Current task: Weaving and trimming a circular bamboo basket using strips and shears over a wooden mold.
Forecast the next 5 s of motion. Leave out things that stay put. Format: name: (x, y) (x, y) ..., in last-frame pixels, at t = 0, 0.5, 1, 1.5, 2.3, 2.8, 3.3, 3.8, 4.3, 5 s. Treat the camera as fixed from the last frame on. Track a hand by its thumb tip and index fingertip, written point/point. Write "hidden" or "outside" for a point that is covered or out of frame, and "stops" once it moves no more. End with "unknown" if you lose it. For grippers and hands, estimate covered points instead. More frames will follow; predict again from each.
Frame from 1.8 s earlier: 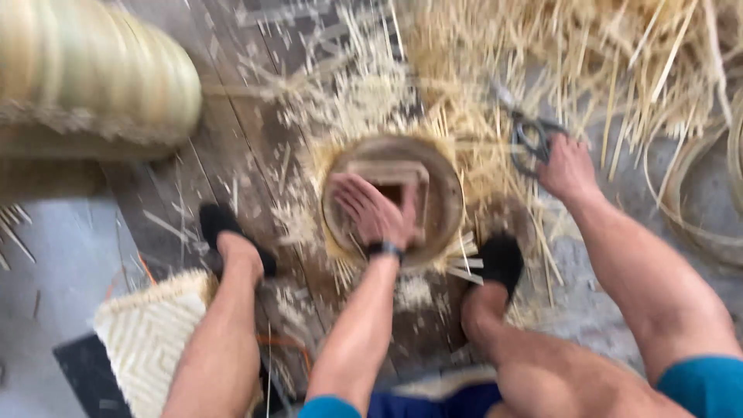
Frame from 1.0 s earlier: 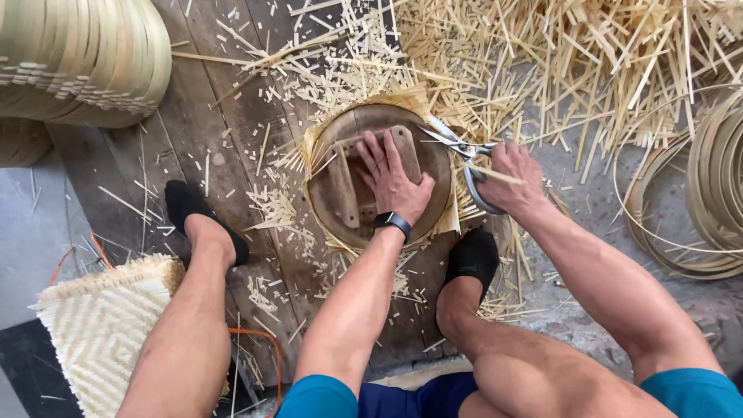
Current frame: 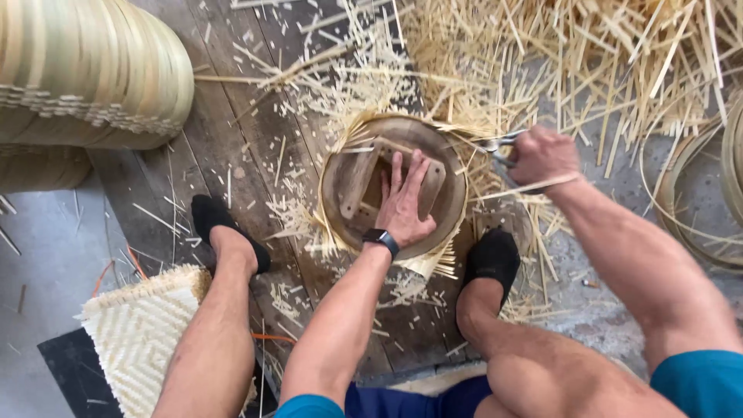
large metal shears: (497, 149) (494, 144) (490, 133) (494, 133) (477, 136) (469, 141) (482, 138) (475, 140) (474, 137) (460, 156)
left hand: (428, 215)/(420, 152) (438, 209)/(403, 157) (445, 194)/(400, 157) (438, 218)/(412, 163) (431, 214)/(400, 174) (423, 166)/(354, 157) (431, 185)/(374, 147) (428, 206)/(390, 150) (414, 222)/(401, 159) (429, 175)/(365, 166)
right hand: (500, 156)/(520, 153) (498, 157)/(522, 151) (501, 146)/(523, 134) (504, 149)/(524, 127) (490, 152)/(496, 151) (492, 156)/(502, 140) (485, 153)/(511, 148) (490, 153)/(504, 147) (479, 156)/(503, 149) (470, 170)/(494, 145)

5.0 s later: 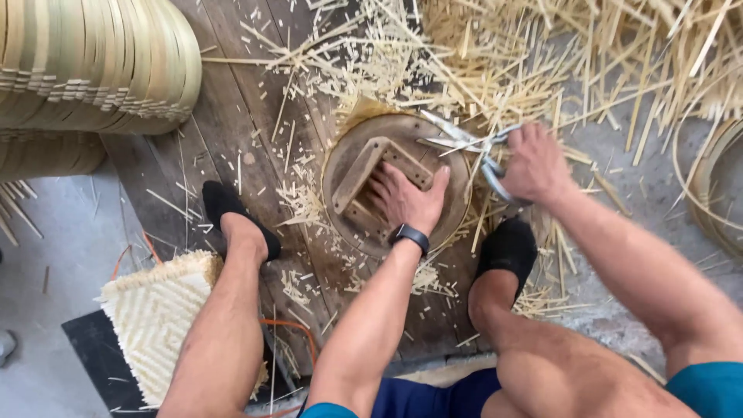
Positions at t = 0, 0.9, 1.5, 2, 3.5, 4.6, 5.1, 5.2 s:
large metal shears: (481, 147) (497, 131) (479, 126) (473, 125) (558, 130) stops
round wooden mold: (396, 185) (401, 181) (404, 181) (405, 184) (410, 202) (408, 196) (411, 165) (410, 161)
round woven bamboo basket: (396, 182) (400, 179) (404, 181) (404, 184) (409, 201) (407, 197) (410, 166) (409, 162)
left hand: (447, 169)/(381, 160) (449, 196)/(396, 157) (445, 215)/(409, 161) (433, 233)/(419, 172) (441, 133)/(439, 129) (338, 197)/(340, 204) (378, 230)/(376, 229) (399, 237)/(395, 236)
right hand: (491, 162)/(517, 134) (512, 143)/(534, 135) (489, 138)/(519, 111) (485, 141)/(517, 109) (474, 181)/(478, 186) (472, 219)/(476, 217) (478, 181)/(480, 183) (478, 182)/(481, 183)

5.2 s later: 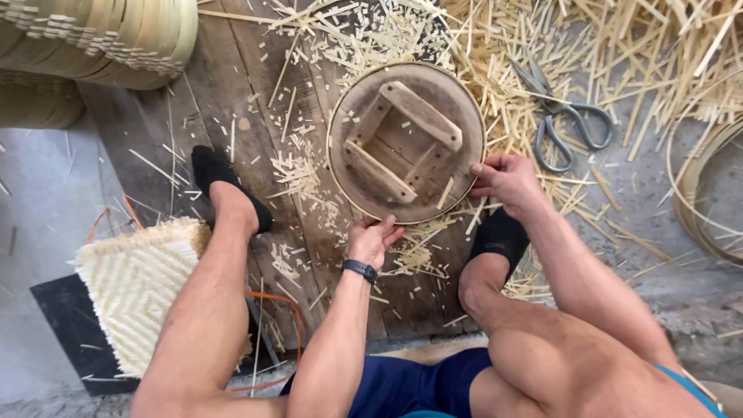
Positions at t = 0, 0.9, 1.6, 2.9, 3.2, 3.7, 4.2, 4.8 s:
round wooden mold: (406, 143) (420, 129) (435, 157) (426, 155) stops
round woven bamboo basket: (406, 143) (400, 107) (336, 127) outside outside outside hidden hidden
square woven bamboo mat: (137, 295) (137, 295) (137, 295) (137, 295) (137, 295) (137, 295) (173, 305) (41, 272)
left hand: (389, 219)/(385, 218) (382, 189)/(354, 162) (222, 116)/(251, 123) outside outside outside (219, 293)/(212, 291) (38, 317)/(40, 299)
right hand: (474, 167)/(477, 169) (428, 128)/(408, 125) (497, 155)/(458, 162) (508, 217)/(514, 227) (507, 215)/(514, 226) (508, 211)/(514, 222) (504, 213)/(512, 226) (504, 203)/(510, 211)

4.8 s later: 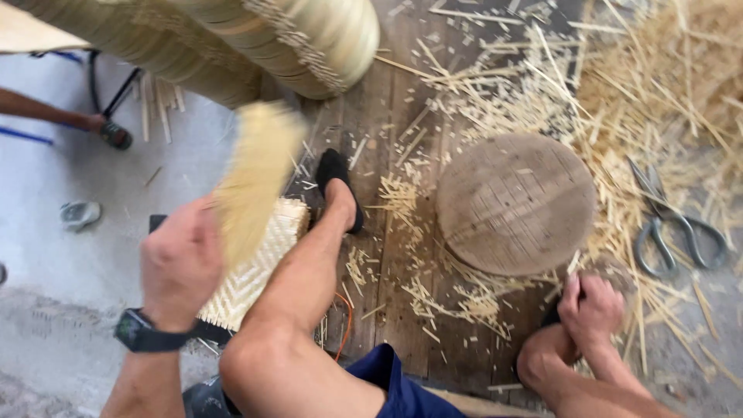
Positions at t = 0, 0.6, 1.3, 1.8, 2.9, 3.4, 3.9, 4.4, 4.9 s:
square woven bamboo mat: (253, 180) (521, 187) (524, 187) (508, 189) (497, 199) stops
bamboo strip hoop: hidden hidden hidden hidden outside (653, 265) (590, 314) (527, 150) (517, 231)
left hand: (218, 215)/(221, 204) (428, 183)/(429, 180) (462, 210)/(454, 212) (434, 199)/(426, 191) (480, 164)/(465, 139) (544, 189)/(567, 202) (483, 165)/(483, 221) (396, 143)/(424, 160) (445, 144)/(448, 169)
right hand: (573, 278)/(577, 288) (579, 222)/(591, 214) (502, 236)/(510, 204) (503, 238)/(507, 203) outside (668, 219)/outside (511, 203)/(550, 213) (707, 100)/(679, 128) (629, 143)/(609, 167)

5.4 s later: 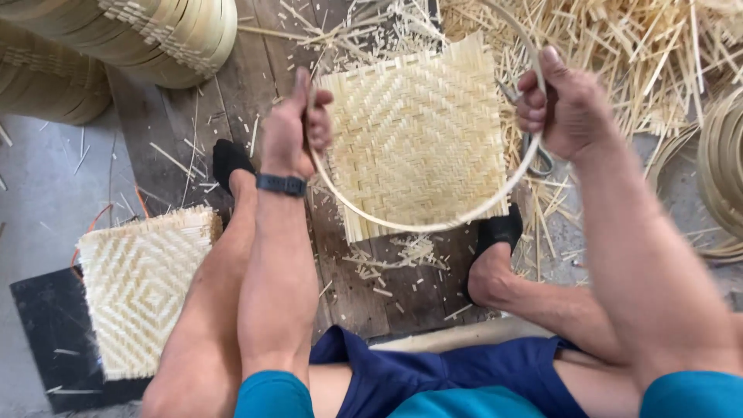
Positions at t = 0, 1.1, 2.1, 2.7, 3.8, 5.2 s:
square woven bamboo mat: (416, 139) (416, 139) (416, 139) (416, 139) (417, 144) (416, 156)
bamboo strip hoop: (426, 107) (409, 151) (417, 147) (415, 155) (418, 145) (419, 155)
left hand: (293, 74)/(321, 101) (332, 174)/(326, 162) (349, 177)/(342, 169) (344, 170)/(341, 174) (404, 69)/(397, 86) (348, 112)/(361, 147)
right hand: (547, 50)/(523, 92) (474, 127)/(475, 102) (479, 117)/(484, 116) (474, 123)/(482, 120) (413, 68)/(414, 73) (362, 101)/(403, 97)

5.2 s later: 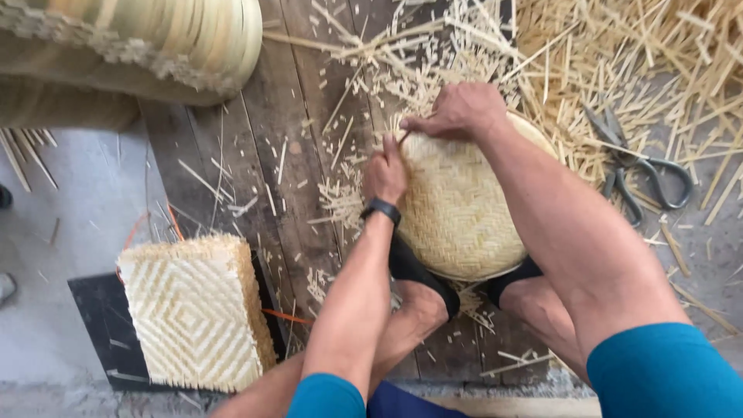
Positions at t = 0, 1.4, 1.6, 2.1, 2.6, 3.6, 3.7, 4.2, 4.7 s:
large metal shears: (628, 163) (628, 163) (628, 163) (628, 163) (622, 195) (581, 166) (579, 170) (561, 157) (546, 160)
round wooden mold: hidden hidden hidden (467, 199) (473, 185) (463, 186) (464, 187) (463, 190) (456, 197)
square woven bamboo mat: (467, 195) (465, 190) (473, 154) (461, 198) (473, 179) (462, 186) (463, 187) (460, 192) (453, 197)
bamboo strip hoop: (470, 195) (465, 192) (480, 172) hidden hidden hidden hidden hidden hidden
left hand: (388, 136)/(402, 172) (361, 173)/(377, 172) (318, 173)/(356, 153) (412, 171)/(364, 168) (519, 203)/(505, 150) (488, 219)/(508, 167) (491, 226)/(514, 174) (482, 237)/(514, 196) (509, 218)/(465, 172)
right hand: (405, 127)/(458, 125) (571, 161)/(543, 174) (648, 149)/(598, 168) (605, 183)/(621, 168) (618, 236)/(624, 222) (586, 177)/(612, 175) (582, 179)/(617, 172) (575, 175)/(608, 163) (558, 172)/(595, 172)

